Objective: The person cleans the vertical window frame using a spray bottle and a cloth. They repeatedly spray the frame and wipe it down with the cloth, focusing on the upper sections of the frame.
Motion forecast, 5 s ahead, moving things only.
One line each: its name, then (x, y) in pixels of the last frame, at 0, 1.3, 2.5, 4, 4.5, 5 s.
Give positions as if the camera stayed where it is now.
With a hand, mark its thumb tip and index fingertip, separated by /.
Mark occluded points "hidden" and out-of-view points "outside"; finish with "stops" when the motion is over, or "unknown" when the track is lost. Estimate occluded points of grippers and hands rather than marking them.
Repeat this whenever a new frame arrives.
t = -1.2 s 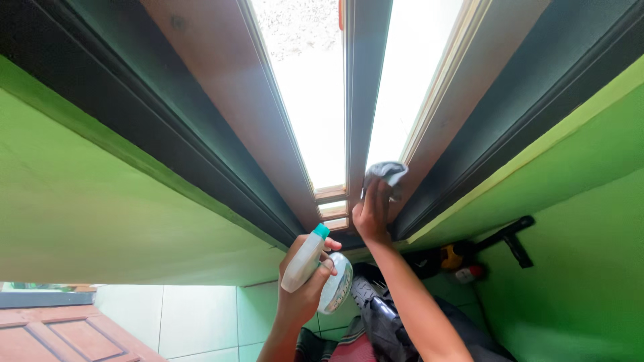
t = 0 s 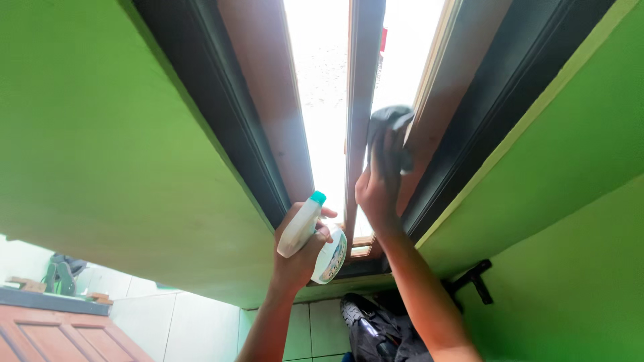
white spray bottle with teal nozzle: (316, 239) (308, 218) (300, 220) (301, 217) (299, 204) (300, 195)
grey cleaning cloth: (390, 131) (420, 43) (401, 111) (407, 51) (407, 46) (408, 38)
left hand: (324, 233)/(325, 211) (317, 210)/(316, 180) (309, 212)/(311, 189) (313, 208)/(313, 180) (312, 195)/(315, 165) (313, 187)/(316, 151)
right hand: (374, 163)/(381, 138) (394, 97)/(407, 56) (378, 143)/(391, 109) (385, 94)/(396, 54) (379, 98)/(390, 60) (382, 92)/(393, 52)

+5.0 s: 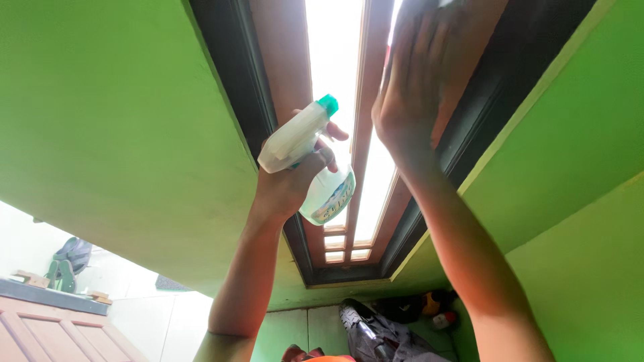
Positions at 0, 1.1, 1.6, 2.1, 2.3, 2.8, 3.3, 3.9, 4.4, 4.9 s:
white spray bottle with teal nozzle: (311, 165) (311, 197) (304, 226) (309, 226) (319, 236) (317, 243) (315, 246) (315, 245) (315, 250) (313, 241)
grey cleaning cloth: (425, 15) (389, 162) (380, 170) (378, 149) (364, 212) (370, 190) (360, 221) (365, 201) (361, 218) (379, 185)
left hand: (324, 158)/(329, 122) (322, 193)/(325, 168) (312, 219)/(313, 206) (319, 221)/(320, 205) (328, 231)/(328, 216) (323, 240)/(323, 227) (323, 243)/(323, 230) (322, 242)/(322, 230) (322, 246)/(322, 233) (320, 235)/(319, 218)
right hand: (395, 71)/(409, 28) (374, 180)/(379, 160) (367, 186)/(373, 165) (351, 182)/(370, 159) (339, 228)/(355, 210) (344, 210)/(361, 194) (337, 234)/(355, 220) (342, 215)/(357, 200) (343, 229)/(355, 214) (353, 200)/(370, 180)

